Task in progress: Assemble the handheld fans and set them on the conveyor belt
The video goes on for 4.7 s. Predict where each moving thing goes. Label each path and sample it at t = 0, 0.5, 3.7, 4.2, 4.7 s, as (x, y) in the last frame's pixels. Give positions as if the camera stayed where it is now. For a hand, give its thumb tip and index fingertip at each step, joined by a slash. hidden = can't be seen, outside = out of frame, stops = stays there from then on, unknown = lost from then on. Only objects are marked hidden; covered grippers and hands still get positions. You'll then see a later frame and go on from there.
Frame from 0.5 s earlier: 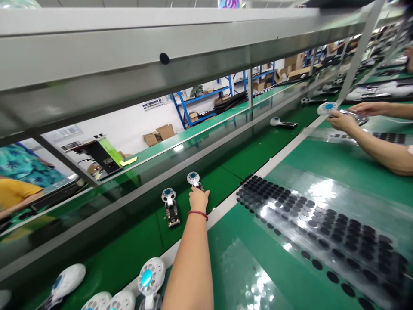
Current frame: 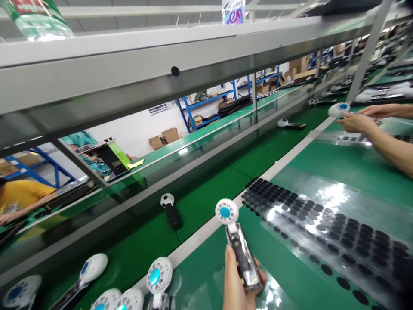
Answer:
handheld fan with white head and black body: (237, 244) (239, 252) (233, 166) stops
handheld fan with white head and black body: (81, 282) (81, 282) (235, 264) (237, 255) (240, 255)
left hand: (230, 242)/(245, 250) (232, 255)/(232, 248) (249, 256)/(244, 249) (257, 259)/(237, 247) (259, 262)/(238, 248)

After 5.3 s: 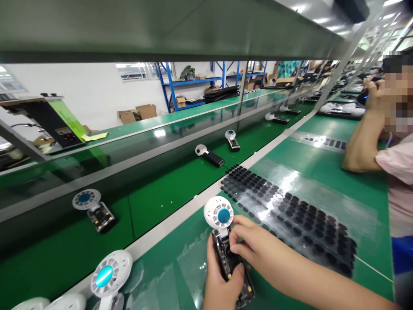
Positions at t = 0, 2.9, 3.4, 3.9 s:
handheld fan with white head and black body: (226, 249) (207, 148) stops
handheld fan with white head and black body: (96, 211) (222, 223) (229, 240) (248, 250)
left hand: (241, 261)/(214, 234) (215, 222)/(215, 223) (221, 244)/(229, 252) (231, 253)/(229, 243)

